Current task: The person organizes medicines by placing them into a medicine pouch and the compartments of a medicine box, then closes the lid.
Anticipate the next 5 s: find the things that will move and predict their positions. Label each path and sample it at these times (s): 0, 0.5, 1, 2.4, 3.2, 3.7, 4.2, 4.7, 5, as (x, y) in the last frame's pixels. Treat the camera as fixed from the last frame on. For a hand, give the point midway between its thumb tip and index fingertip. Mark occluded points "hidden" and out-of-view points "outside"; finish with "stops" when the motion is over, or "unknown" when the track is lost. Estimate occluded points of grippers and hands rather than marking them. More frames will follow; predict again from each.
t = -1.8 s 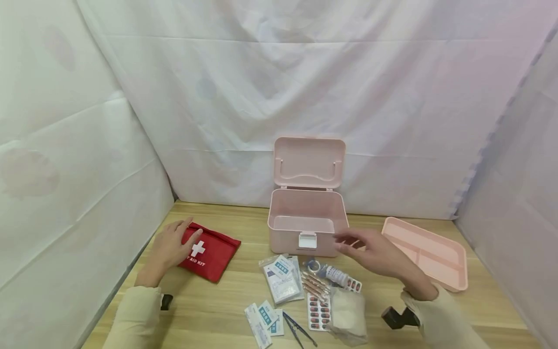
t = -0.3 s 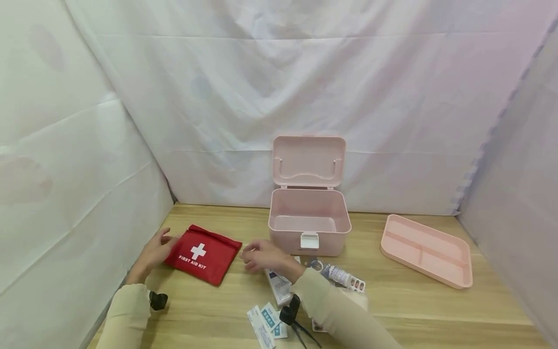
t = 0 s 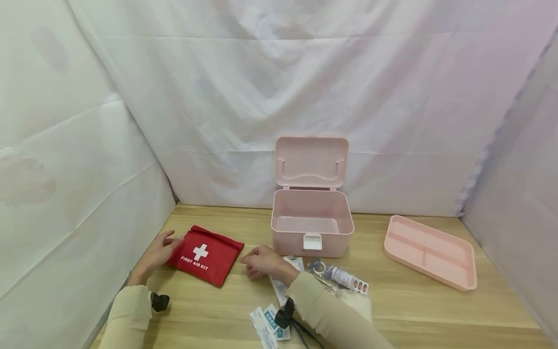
red first aid pouch: (207, 255) (210, 255) (213, 256) (225, 258) (226, 260) stops
left hand: (174, 235) (180, 238) (184, 244) (190, 242) (208, 246) (211, 256) (214, 260) (216, 263) (219, 263)
right hand: (241, 264) (237, 261) (239, 258) (255, 255) (259, 255) (252, 254) (230, 265) (230, 271) (231, 280)

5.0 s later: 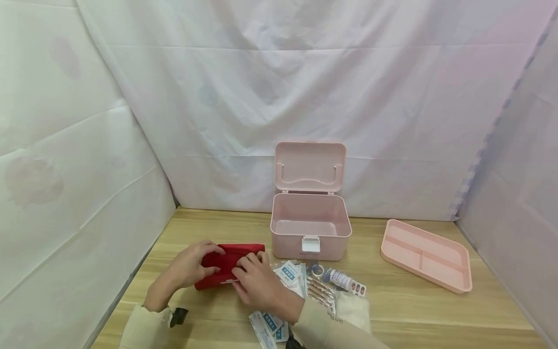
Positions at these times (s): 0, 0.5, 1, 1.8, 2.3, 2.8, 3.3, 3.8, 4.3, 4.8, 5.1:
small white and teal wipe packet: (289, 272) (289, 272) (289, 272) (289, 272) (290, 272) (292, 272) (294, 272) (293, 275) (275, 268) (246, 256) (237, 257)
right hand: (231, 281) (233, 295) (246, 280) (289, 270) (296, 268) (293, 271) (294, 269) (293, 272) (273, 267) (245, 256) (237, 258)

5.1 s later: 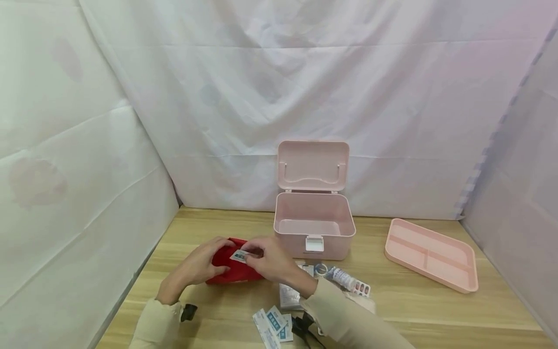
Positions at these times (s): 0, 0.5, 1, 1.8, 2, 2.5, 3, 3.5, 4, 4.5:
white gauze pack with purple label: (290, 295) (290, 295) (290, 295) (290, 295) (290, 295) (290, 295) (290, 295) (295, 285) stops
right hand: (241, 257) (238, 261) (238, 268) (245, 261) (255, 253) (274, 266) (294, 277) (301, 277) (297, 280) (297, 274)

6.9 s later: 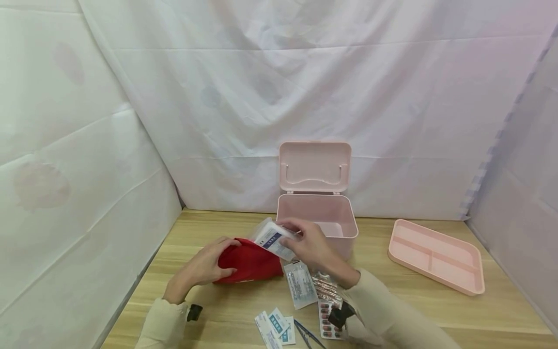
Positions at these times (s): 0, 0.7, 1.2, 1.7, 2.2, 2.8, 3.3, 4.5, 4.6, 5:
red first aid pouch: (248, 262) (248, 265) (248, 266) (245, 261) (247, 252) (248, 248) (249, 249) stops
white gauze pack with purple label: (275, 239) (251, 243) (246, 250) (240, 255) (238, 254) (239, 255) (241, 255) (250, 256) stops
left hand: (237, 261) (239, 256) (238, 258) (238, 255) (241, 251) stops
right hand: (277, 235) (251, 239) (249, 247) (243, 255) (241, 261) (243, 263) (245, 257) (307, 265) (315, 269) (342, 269)

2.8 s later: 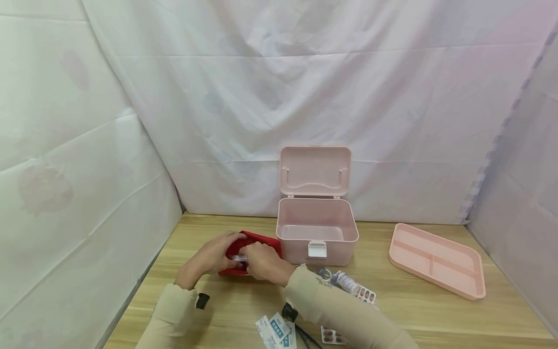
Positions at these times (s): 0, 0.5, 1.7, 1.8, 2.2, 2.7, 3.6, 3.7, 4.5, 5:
right hand: (244, 266) (246, 261) (307, 269) (316, 273) (342, 272) (349, 272) (348, 280) (348, 281) (346, 281) (350, 276)

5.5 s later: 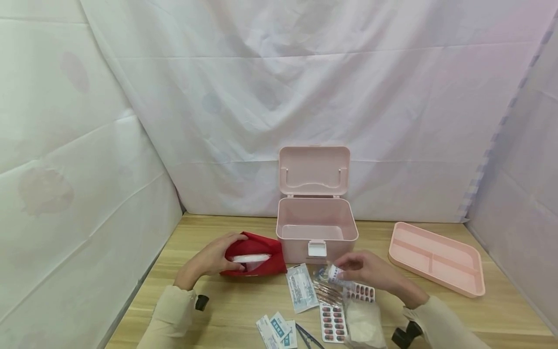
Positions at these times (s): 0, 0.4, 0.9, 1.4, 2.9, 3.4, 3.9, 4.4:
small white medicine bottle: (337, 273) (310, 269) (276, 251) (253, 248) (248, 268) (248, 267) stops
right hand: (338, 276) (308, 272) (274, 254) (248, 248) (251, 269) (249, 270) (254, 267) (274, 289)

